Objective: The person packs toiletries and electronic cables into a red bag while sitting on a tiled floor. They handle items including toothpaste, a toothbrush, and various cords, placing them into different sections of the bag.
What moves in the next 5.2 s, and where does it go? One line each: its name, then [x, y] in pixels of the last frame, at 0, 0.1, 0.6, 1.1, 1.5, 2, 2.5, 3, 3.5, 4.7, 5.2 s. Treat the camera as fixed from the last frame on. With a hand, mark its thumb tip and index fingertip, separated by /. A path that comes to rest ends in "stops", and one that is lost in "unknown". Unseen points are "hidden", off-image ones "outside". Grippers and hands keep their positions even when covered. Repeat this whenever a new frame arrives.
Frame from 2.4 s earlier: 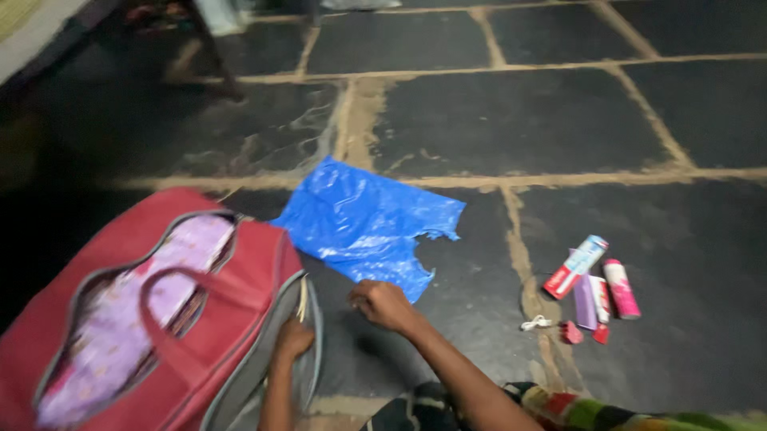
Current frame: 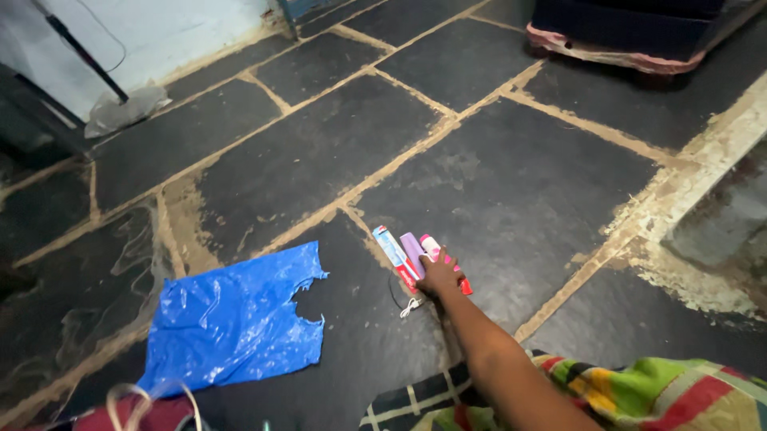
pink and white bottle: [433, 248] [433, 248] [433, 248] [433, 248] [433, 248] [433, 248] [433, 248] [433, 248] [433, 248] [430, 235] [365, 249]
white charging cable: [134, 409] [113, 393] [264, 253] [326, 269] [339, 287] [334, 279] stops
teal neckband earphones: hidden [263, 412] [320, 327] [367, 295] [375, 310] [378, 310] [381, 311] [381, 313] [381, 315] [342, 312] [342, 312]
small round red container: [465, 287] [465, 287] hidden hidden hidden [430, 277] [432, 276] [481, 253] [533, 227] [519, 219] [519, 219]
small pink container: [442, 290] [442, 290] [442, 290] [442, 295] hidden hidden hidden [439, 255] [566, 238] [564, 226] [564, 226]
left hand: [191, 392]/[181, 400] [166, 397]/[157, 406] [287, 256]/[286, 282] [324, 255]/[329, 272] [342, 269]/[346, 278] [345, 267]/[337, 281] [374, 265]/[344, 280] [379, 267]/[346, 273] [391, 288]/[369, 278] [386, 274]/[374, 262] [394, 256]/[386, 236]
right hand: [416, 286]/[421, 257] [420, 288]/[426, 257] [443, 266]/[462, 248] [452, 271]/[469, 273] [449, 299]/[466, 278] [449, 290]/[454, 287] [436, 291]/[446, 275] [466, 248]/[460, 245] [550, 222]/[547, 223] [429, 260]/[429, 252] [380, 262]/[381, 249]

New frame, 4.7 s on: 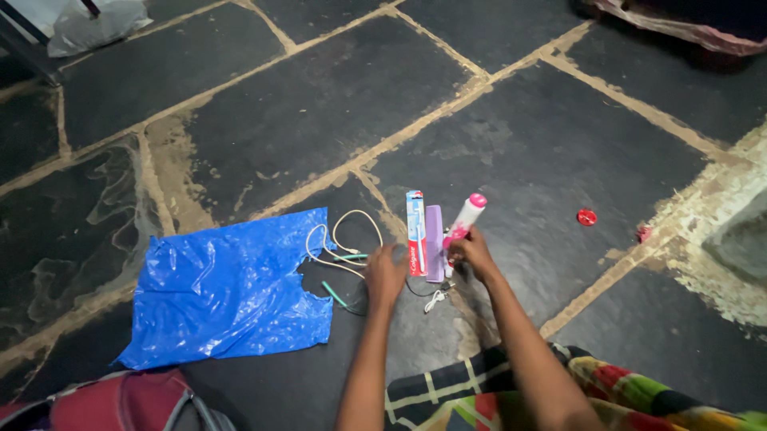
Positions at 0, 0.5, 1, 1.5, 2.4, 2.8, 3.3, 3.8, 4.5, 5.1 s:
pink and white bottle: [465, 220] [414, 239] [397, 243] [363, 252] [252, 348] [215, 371] [216, 409] [238, 349] [242, 346] [209, 345]
red duffel bag: [120, 403] [120, 403] [120, 403] [120, 403] [120, 403] [120, 403] [120, 403] outside outside outside
left hand: [409, 257]/[396, 243] [433, 243]/[425, 220] [415, 254]/[413, 228] [389, 248]/[381, 226] [278, 308]/[244, 307] [227, 361]/[214, 337] outside outside/[231, 422] [278, 428]/outside outside
right hand: [451, 243]/[451, 234] [403, 243]/[406, 230] [398, 256]/[389, 246] [359, 265]/[356, 250] [269, 353]/[271, 331] [234, 370]/[235, 347] [214, 364]/[214, 349] [260, 379]/[255, 355] [252, 351]/[262, 331] [222, 346]/[220, 301]

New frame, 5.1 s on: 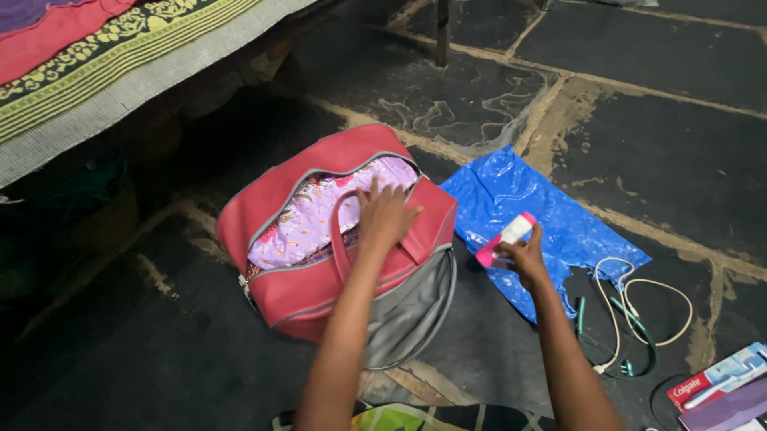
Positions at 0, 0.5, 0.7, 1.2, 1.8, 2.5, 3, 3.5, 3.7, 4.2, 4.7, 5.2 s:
pink and white bottle: [506, 239] [475, 186] [450, 181] [390, 198] [395, 230] [395, 253] [396, 259] [399, 262] [398, 264] [399, 264] [393, 256] hidden
left hand: [422, 207]/[399, 187] [443, 263]/[408, 247] [440, 271]/[405, 235] [437, 265]/[397, 257] [422, 286]/[406, 268] [424, 294]/[410, 270] [425, 295]/[407, 272] [425, 298]/[411, 273] [428, 292]/[409, 271] [425, 295]/[406, 270] [433, 281]/[401, 264] [498, 294]/[473, 260]
right hand: [498, 248]/[524, 224] [475, 196]/[509, 154] [450, 193]/[479, 144] [386, 209]/[407, 165] [391, 239]/[397, 195] [399, 257]/[395, 241] [401, 265]/[400, 250] [407, 261]/[394, 252] [405, 263]/[398, 256] [405, 259]/[399, 253] [426, 229]/[419, 222] [481, 241]/[476, 232]

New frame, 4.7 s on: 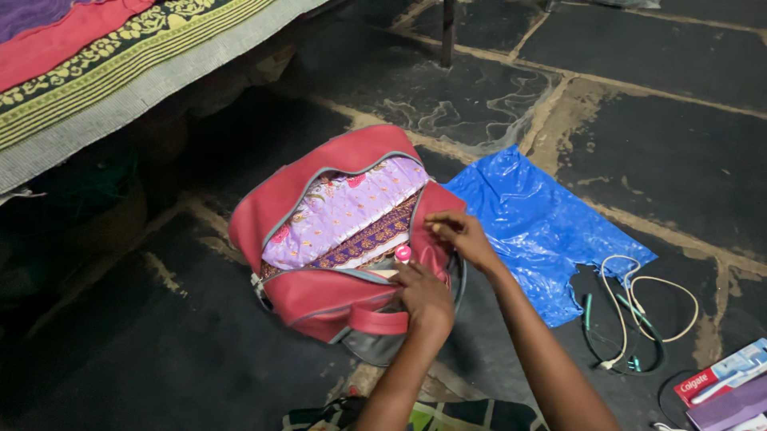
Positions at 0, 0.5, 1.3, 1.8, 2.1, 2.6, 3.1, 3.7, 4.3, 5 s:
Colgate toothbrush pack: [724, 372] [724, 372] [724, 372] [700, 371] [688, 362] [686, 362] [660, 282] [595, 262] [556, 249] [512, 228]
red duffel bag: [348, 237] [348, 235] [396, 224] stops
left hand: [443, 279]/[411, 262] [509, 292]/[483, 258] [656, 380]/[643, 341] [674, 405]/[662, 370] [670, 408]/[660, 377] [674, 410]/[661, 381] [667, 326]/[655, 306] [636, 276]/[643, 261] [580, 259]/[593, 240] [512, 241]/[519, 229]
right hand: [436, 227]/[429, 221] [491, 239]/[485, 230] [720, 371]/[762, 380] [705, 392]/[765, 407] [693, 386]/[739, 401] [704, 386]/[712, 398] [699, 328]/[695, 327] [649, 318]/[650, 291] [602, 303]/[603, 278] [536, 221]/[547, 194]

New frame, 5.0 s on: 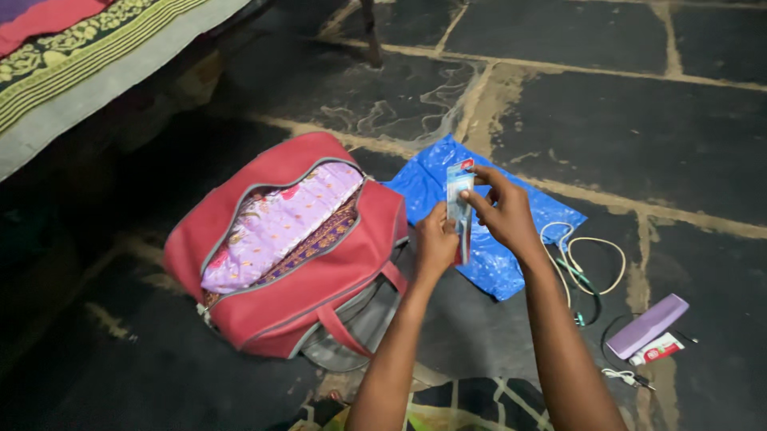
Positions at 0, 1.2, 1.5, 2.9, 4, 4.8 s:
Colgate toothbrush pack: [460, 208] [401, 170] [359, 194] [342, 231] [354, 229] [360, 229]
left hand: [452, 220]/[457, 208] [388, 251]/[373, 238] [392, 253]/[372, 247] [393, 256]/[378, 249] [382, 264]/[379, 244] [377, 254]/[376, 250]
right hand: [465, 197]/[471, 171] [434, 136]/[444, 130] [376, 165]/[380, 156] [341, 212]/[342, 213] [356, 213]/[358, 213] [364, 220]/[364, 222]

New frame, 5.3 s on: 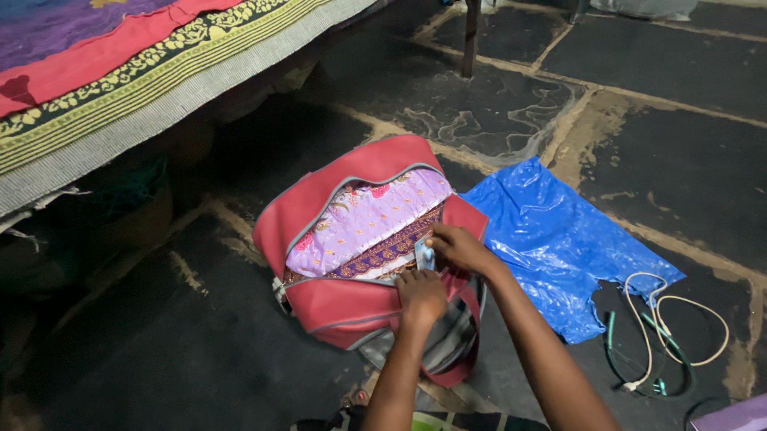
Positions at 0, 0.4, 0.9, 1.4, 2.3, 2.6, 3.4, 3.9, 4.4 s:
Colgate toothbrush pack: [424, 254] [423, 254] [415, 257] [414, 247] [445, 247] [441, 248] [442, 252] hidden hidden
left hand: [438, 290]/[422, 270] [428, 287]/[421, 280] [425, 287]/[417, 279] [419, 257]/[406, 234] [452, 255]/[441, 242] [446, 244]/[440, 234] [449, 237]/[441, 245] [439, 241]/[434, 244] [448, 222]/[447, 220]
right hand: [428, 242]/[433, 241] [429, 252]/[431, 242] [424, 259]/[427, 256] [439, 281]/[455, 267] [462, 288]/[456, 267] [458, 290]/[453, 266] [469, 282]/[460, 264] [500, 261]/[495, 252] [531, 268]/[527, 260]

